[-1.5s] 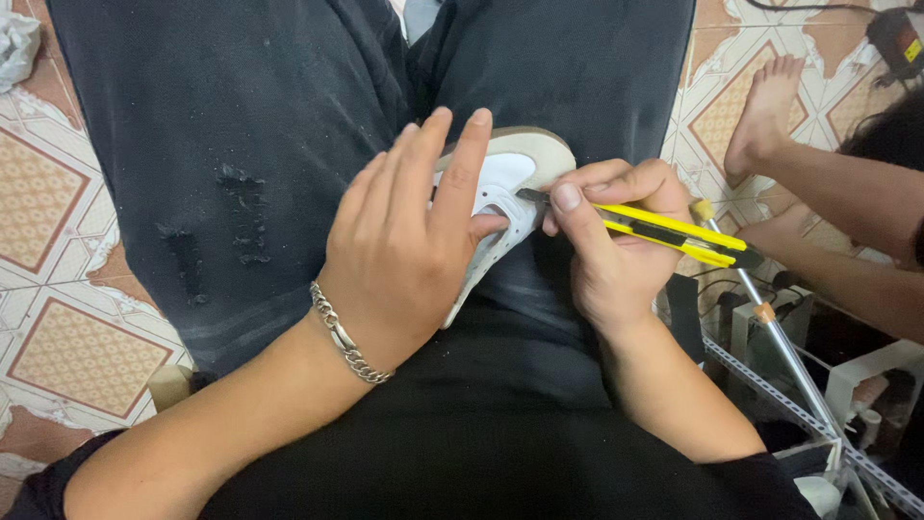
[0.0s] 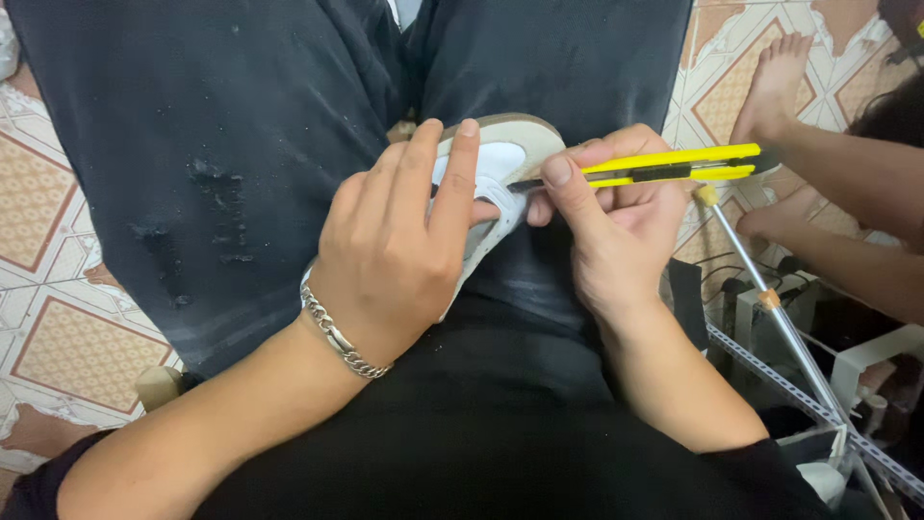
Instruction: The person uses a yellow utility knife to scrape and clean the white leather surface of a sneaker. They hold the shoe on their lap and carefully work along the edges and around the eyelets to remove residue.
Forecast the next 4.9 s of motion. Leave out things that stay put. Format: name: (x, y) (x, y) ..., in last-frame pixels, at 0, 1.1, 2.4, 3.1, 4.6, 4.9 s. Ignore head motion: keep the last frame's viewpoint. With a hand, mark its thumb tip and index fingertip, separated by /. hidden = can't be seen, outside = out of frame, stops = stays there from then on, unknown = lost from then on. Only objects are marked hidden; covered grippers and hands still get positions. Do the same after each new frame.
white sneaker with black stripes: (491, 195) (494, 204) (500, 179) (490, 201) (488, 212) (489, 214)
yellow utility knife: (653, 168) (661, 172) (670, 191) (656, 202) (657, 200) (661, 189)
left hand: (502, 195)/(469, 127) (508, 210)/(476, 139) (485, 199)/(493, 187) (450, 161)/(483, 187) (448, 159)/(482, 194) (466, 173)/(483, 199)
right hand: (551, 165)/(582, 163) (548, 186)/(578, 185) (577, 181)/(603, 181) (552, 188)/(573, 188) (547, 203)/(574, 198) (555, 203)/(580, 192)

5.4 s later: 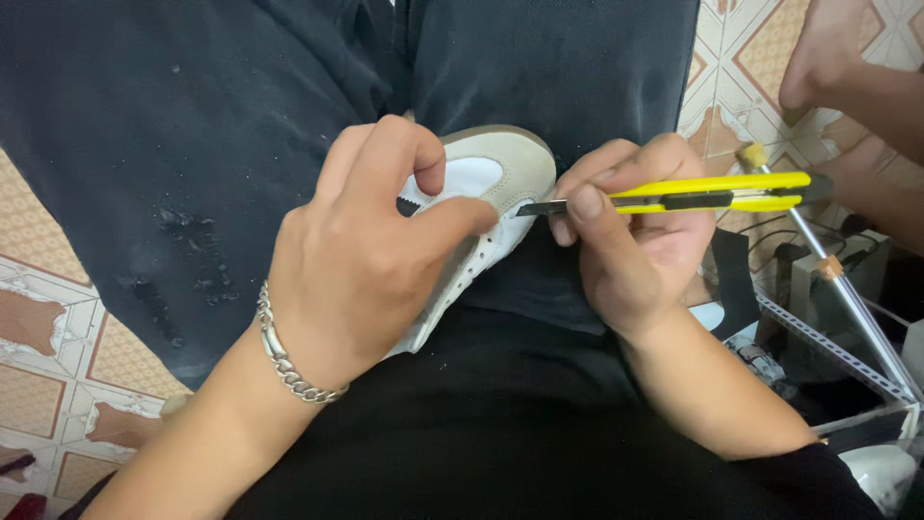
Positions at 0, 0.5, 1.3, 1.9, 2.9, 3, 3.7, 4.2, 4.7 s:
yellow utility knife: (684, 195) (661, 219) (660, 211) (697, 188) (660, 232) (659, 228) (664, 222) (656, 240) (662, 231)
left hand: (459, 197)/(471, 225) (446, 185)/(464, 216) (451, 187)/(460, 219) (472, 214)/(470, 220) (462, 188)/(472, 215) (459, 183)/(473, 216) (464, 193)/(470, 219) (471, 198)/(470, 217) (470, 198)/(473, 221)
right hand: (581, 194)/(608, 192) (536, 214)/(570, 210) (531, 221)/(557, 213) (600, 192)/(622, 184) (535, 222)/(573, 216) (532, 223)/(571, 216) (536, 229)/(578, 222) (531, 227)/(572, 225) (535, 235)/(579, 229)

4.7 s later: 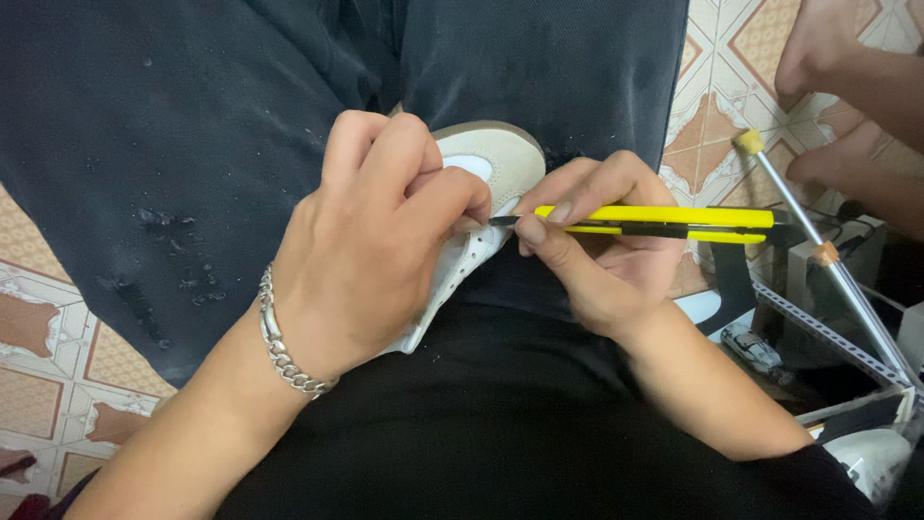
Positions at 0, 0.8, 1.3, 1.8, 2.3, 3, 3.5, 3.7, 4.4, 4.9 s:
white sneaker with black stripes: (462, 234) (458, 235) (464, 236) (447, 215) (451, 230) (432, 221) (431, 235) (435, 232) (452, 234) (458, 239)
yellow utility knife: (654, 221) (649, 218) (665, 194) (667, 203) (636, 234) (628, 239) (626, 228) (629, 223) (660, 207) (656, 214)
left hand: (460, 192)/(463, 215) (458, 194)/(460, 210) (449, 185)/(460, 214) (441, 217)/(458, 158) (425, 208)/(443, 197) (435, 232)/(455, 173) (439, 243)/(453, 185) (436, 248)/(457, 183) (436, 227)/(480, 219) (454, 207)/(466, 213)
right hand: (526, 227)/(571, 221) (515, 217)/(555, 216) (531, 214)/(577, 205) (567, 185)/(603, 184) (537, 202)/(583, 204) (531, 215)/(569, 215) (534, 226)/(569, 221) (533, 226)/(570, 220) (583, 198)/(614, 192) (574, 201)/(606, 197)

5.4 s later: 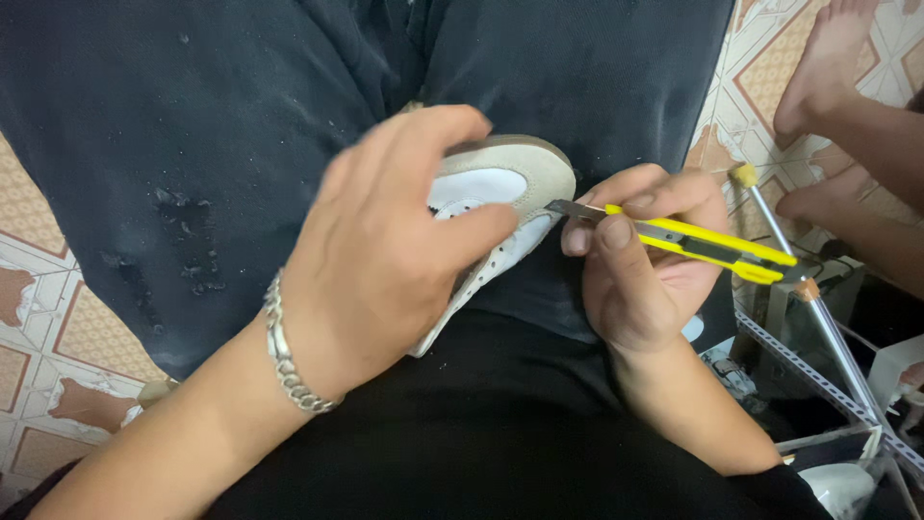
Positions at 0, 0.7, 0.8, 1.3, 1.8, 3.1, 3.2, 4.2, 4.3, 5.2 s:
white sneaker with black stripes: (476, 238) (410, 255) (409, 260) (408, 250) (414, 271) stops
yellow utility knife: (686, 243) (707, 259) (711, 271) (731, 299) (707, 300) (684, 254) (692, 251) (678, 294) (678, 292) (675, 266)
left hand: (493, 219)/(489, 220) (515, 332)/(469, 236) (527, 297)/(483, 220) (525, 237)/(493, 227) (531, 277)/(516, 267) (533, 280)/(510, 267) (546, 277)/(511, 268) (521, 275)/(509, 275) stops
right hand: (611, 221)/(642, 220) (628, 247)/(675, 225) (648, 235)/(664, 239) (628, 283)/(678, 272) (600, 273)/(639, 274) (580, 261)/(635, 245) (592, 262)/(645, 246) (561, 277)/(613, 274) (562, 276)/(612, 272) (576, 259)/(619, 257)

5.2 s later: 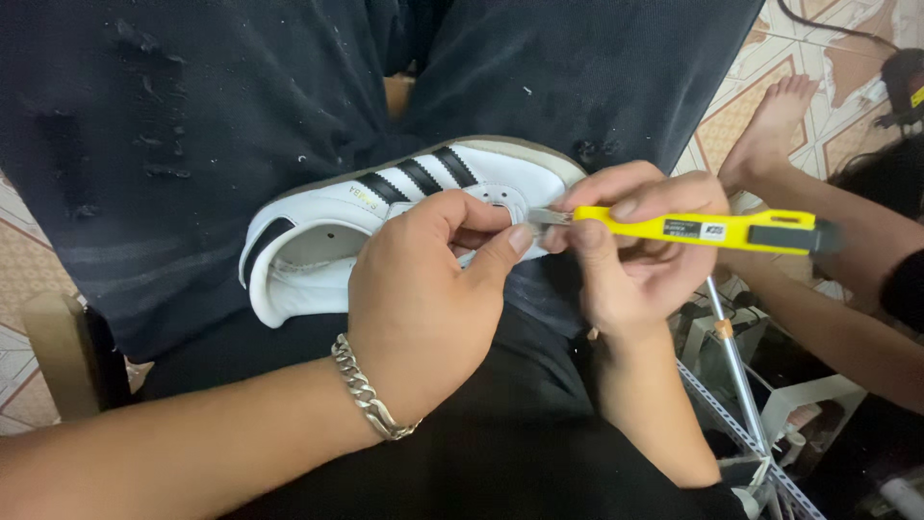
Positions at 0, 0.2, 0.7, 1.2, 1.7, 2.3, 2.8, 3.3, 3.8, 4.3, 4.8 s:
white sneaker with black stripes: (397, 209) (397, 209) (397, 209) (397, 209) (397, 211) (402, 209) (402, 210) (404, 215) (401, 221) (405, 230) (449, 263)
yellow utility knife: (687, 228) (706, 219) (690, 236) (687, 241) (720, 229) (702, 257) (703, 243) (652, 262) (621, 250) (627, 263) (647, 260)
left hand: (520, 233)/(509, 234) (545, 238)/(505, 231) (518, 227)/(503, 239) (518, 228)/(502, 238) (522, 238)/(505, 243) (525, 226)/(503, 241) (525, 227)/(502, 240) (522, 245)/(515, 241) (512, 257)/(513, 237) (508, 284)/(513, 239) (502, 343)/(513, 283)
right hand: (587, 214)/(631, 216) (625, 219)/(668, 212) (589, 227)/(638, 225) (577, 227)/(626, 222) (631, 176)/(681, 205) (607, 235)/(657, 238) (624, 225)/(669, 222) (603, 266)/(605, 201) (611, 201)/(569, 222) (618, 195)/(619, 198) (638, 194)/(622, 195)

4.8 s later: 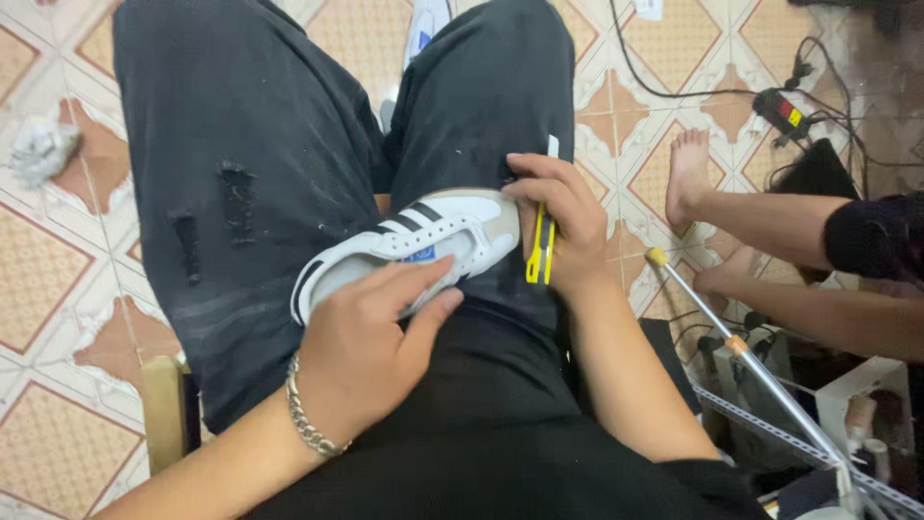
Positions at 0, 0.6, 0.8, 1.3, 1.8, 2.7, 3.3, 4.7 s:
white sneaker with black stripes: (404, 248) (449, 278) (437, 276) (435, 256) (444, 266) (482, 317) (426, 279) (402, 291)
yellow utility knife: (543, 228) (594, 237) (578, 261) (578, 247) (580, 273) (582, 347) (538, 301) (541, 327)
left hand: (452, 296)/(452, 258) (423, 289)/(424, 275) (414, 246)/(422, 230) (444, 240)/(474, 216) (448, 273)/(477, 245) (466, 303)/(525, 281) (447, 333)/(431, 321) (402, 347)/(405, 346)
right hand: (520, 187)/(510, 190) (573, 194)/(579, 158) (558, 252)/(584, 171) (581, 219)/(626, 167) (595, 250)/(608, 225) (588, 372)/(545, 247) (545, 286)/(571, 223) (491, 329)/(505, 314)

